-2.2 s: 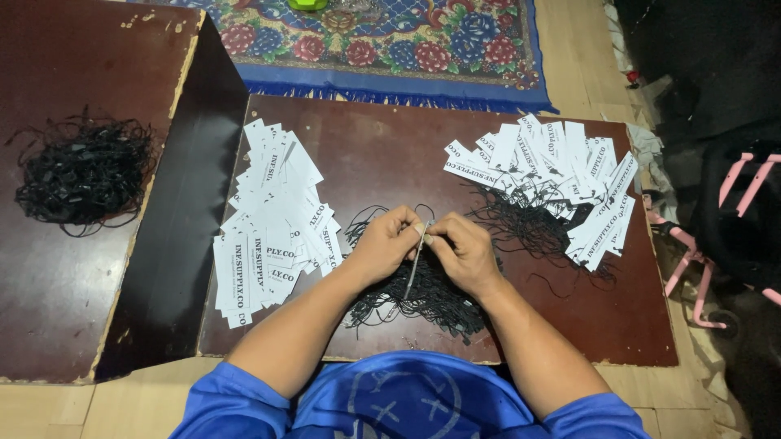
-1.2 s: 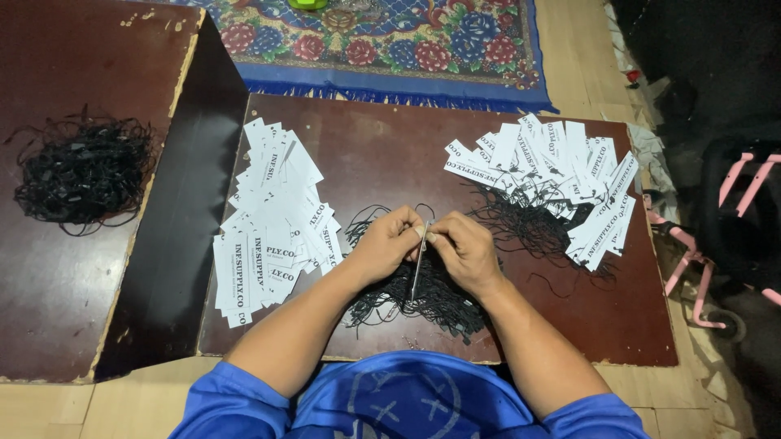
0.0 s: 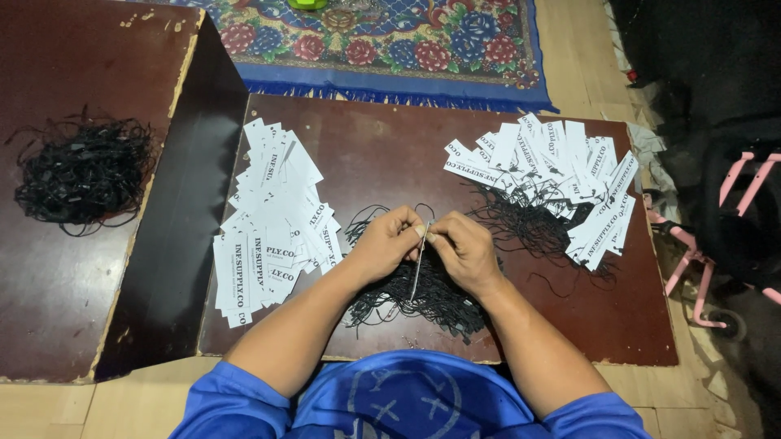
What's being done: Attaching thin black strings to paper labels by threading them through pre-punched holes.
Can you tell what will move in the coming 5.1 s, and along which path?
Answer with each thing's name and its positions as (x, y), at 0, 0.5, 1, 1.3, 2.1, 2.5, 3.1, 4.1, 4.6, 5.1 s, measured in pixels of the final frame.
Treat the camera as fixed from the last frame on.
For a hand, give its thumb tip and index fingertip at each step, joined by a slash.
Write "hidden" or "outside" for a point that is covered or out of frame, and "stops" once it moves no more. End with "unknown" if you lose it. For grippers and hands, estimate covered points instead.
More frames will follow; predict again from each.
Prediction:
white printed paper label: (419, 261) (418, 260) (411, 256) (418, 243) (430, 223) (435, 213) (442, 203) stops
thin black string: (426, 233) (426, 233) (429, 230) (427, 230) (418, 220) (413, 215) (430, 228) (422, 220) (431, 228) (430, 226)
left hand: (421, 231)/(422, 234) (422, 230)/(423, 235) (418, 226)/(420, 232) (420, 227)/(422, 232) (407, 212)/(408, 217) (394, 200)/(394, 204) (421, 228)/(418, 230) (404, 212)/(400, 219) (422, 234)/(420, 219) (416, 223)/(415, 228)
right hand: (429, 231)/(429, 236) (430, 231)/(428, 234) (429, 237)/(432, 227) (428, 236)/(430, 227) (438, 225)/(438, 231) (438, 224)/(440, 232) (446, 219)/(444, 224) stops

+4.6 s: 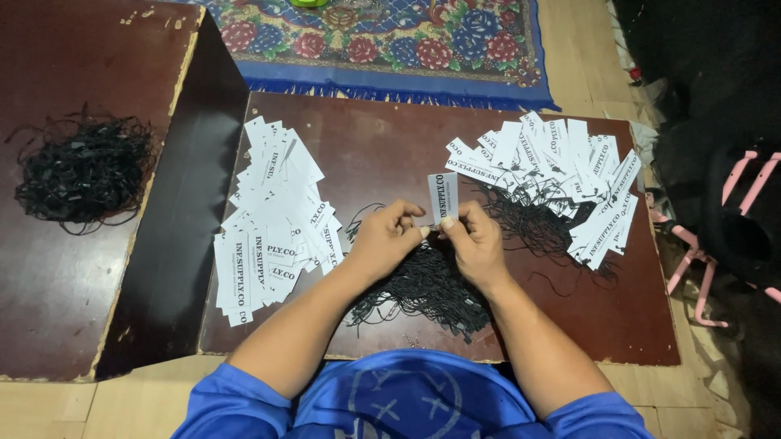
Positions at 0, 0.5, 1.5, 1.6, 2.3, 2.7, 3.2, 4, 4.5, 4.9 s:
white printed paper label: (443, 200) (442, 199) (549, 153) (558, 151) (558, 157) (543, 159) stops
thin black string: (432, 227) (431, 225) (458, 204) (461, 203) (462, 192) (449, 186) hidden hidden hidden hidden
left hand: (423, 233)/(421, 218) (417, 222)/(416, 227) (410, 218)/(408, 222) (408, 216)/(407, 218) (379, 194)/(383, 192) (359, 182)/(361, 179) (385, 198)/(387, 196) (404, 212)/(406, 202) (429, 246)/(434, 218) (428, 241)/(433, 211)
right hand: (446, 218)/(445, 220) (447, 218)/(445, 220) (523, 188)/(527, 182) (534, 186)/(540, 179) (551, 182)/(549, 176) (542, 184)/(546, 172) (455, 231)/(454, 227) (454, 226)/(454, 223) (434, 229)/(438, 227) (441, 227)/(445, 223)

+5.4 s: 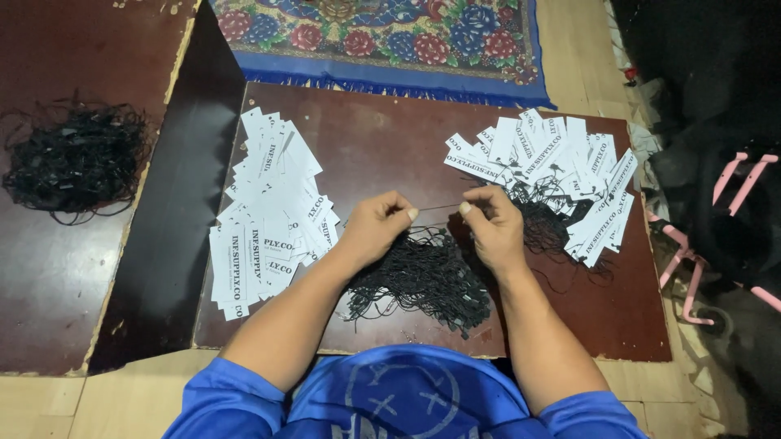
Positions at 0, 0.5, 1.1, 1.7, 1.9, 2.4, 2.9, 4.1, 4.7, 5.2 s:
thin black string: (439, 207) (430, 197) (426, 190) (428, 213) (428, 203) (426, 187) (423, 207) (424, 226) stops
left hand: (412, 214)/(413, 214) (385, 191)/(377, 194) (366, 186)/(364, 187) (422, 216)/(425, 218) (402, 198)/(404, 199) (372, 182)/(365, 188) (395, 201)/(399, 199) (419, 232)/(430, 219) (423, 228)/(417, 234) (423, 227)/(417, 234)
right hand: (466, 206)/(468, 198) (478, 196)/(471, 201) (482, 196)/(476, 201) (433, 222)/(430, 227) (455, 208)/(448, 210) (489, 194)/(479, 195) (451, 216)/(449, 207) (424, 234)/(423, 238) (427, 231)/(428, 235) (426, 231)/(428, 234)

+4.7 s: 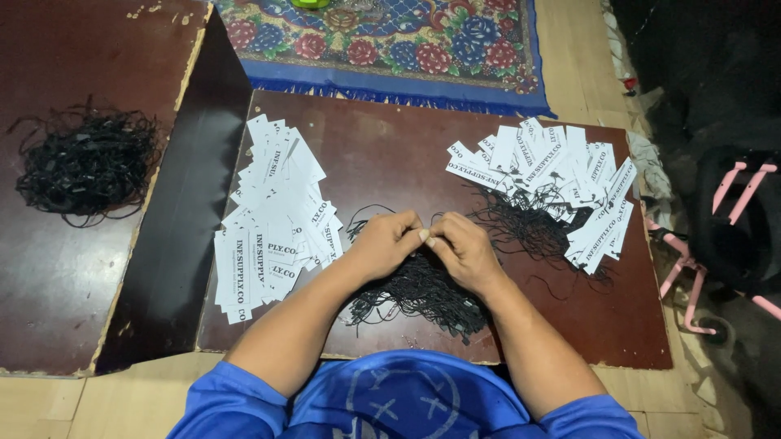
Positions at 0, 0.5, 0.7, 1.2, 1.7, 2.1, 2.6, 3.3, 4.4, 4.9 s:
thin black string: (428, 232) (427, 230) (428, 230) (423, 231) (424, 233) (424, 232) (426, 232) (426, 232) (438, 222) (440, 221)
white printed paper label: hidden hidden hidden hidden hidden (278, 152) (274, 146) (340, 165) (418, 233) (419, 238)
left hand: (424, 233)/(419, 240) (424, 232)/(418, 239) (423, 233)/(418, 239) (414, 222)/(408, 225) (264, 163)/(253, 154) (282, 168)/(263, 168) (283, 149)/(257, 141) (338, 172)/(335, 153) (419, 234)/(425, 217) (424, 244)/(433, 217)
right hand: (429, 237)/(430, 240) (427, 236)/(429, 239) (427, 236)/(428, 239) (428, 233)/(425, 236) (430, 231)/(429, 235) (431, 231)/(430, 235) (431, 230)/(430, 236) (431, 230)/(430, 234) (440, 221)/(436, 226) (442, 220)/(442, 227)

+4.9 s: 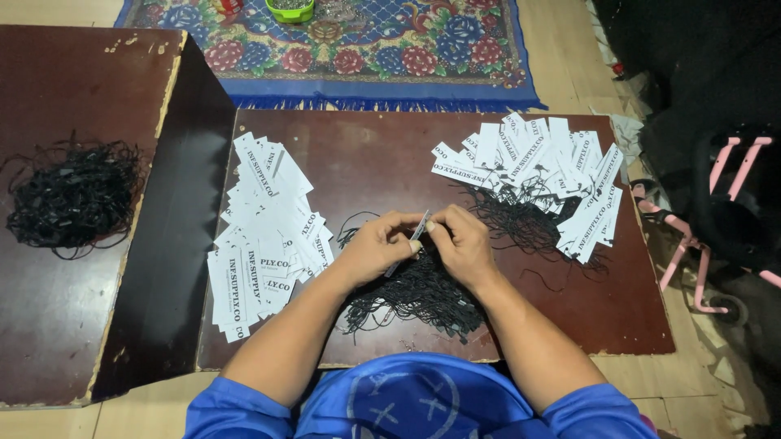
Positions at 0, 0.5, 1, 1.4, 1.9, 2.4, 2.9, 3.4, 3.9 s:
thin black string: (427, 223) (424, 220) (424, 220) (423, 220) (419, 222) (406, 221) (399, 211) (409, 215) (415, 217)
white printed paper label: (409, 241) (407, 262) (412, 266) (412, 266) (405, 266) (411, 231) (428, 202) (445, 182) (438, 182)
left hand: (414, 247)/(421, 219) (411, 231)/(415, 233) (410, 232)/(413, 235) (409, 231)/(411, 237) (410, 229)/(410, 240) (393, 214)/(397, 220) (373, 199)/(374, 204) (374, 198)/(372, 206) (397, 224)/(390, 228)
right hand: (429, 222)/(430, 228) (418, 237)/(422, 241) (419, 239)/(425, 242) (419, 236)/(422, 240) (418, 237)/(411, 229) (427, 230)/(426, 229) (434, 221)/(435, 220) (446, 214)/(447, 212) (446, 212)/(449, 215)

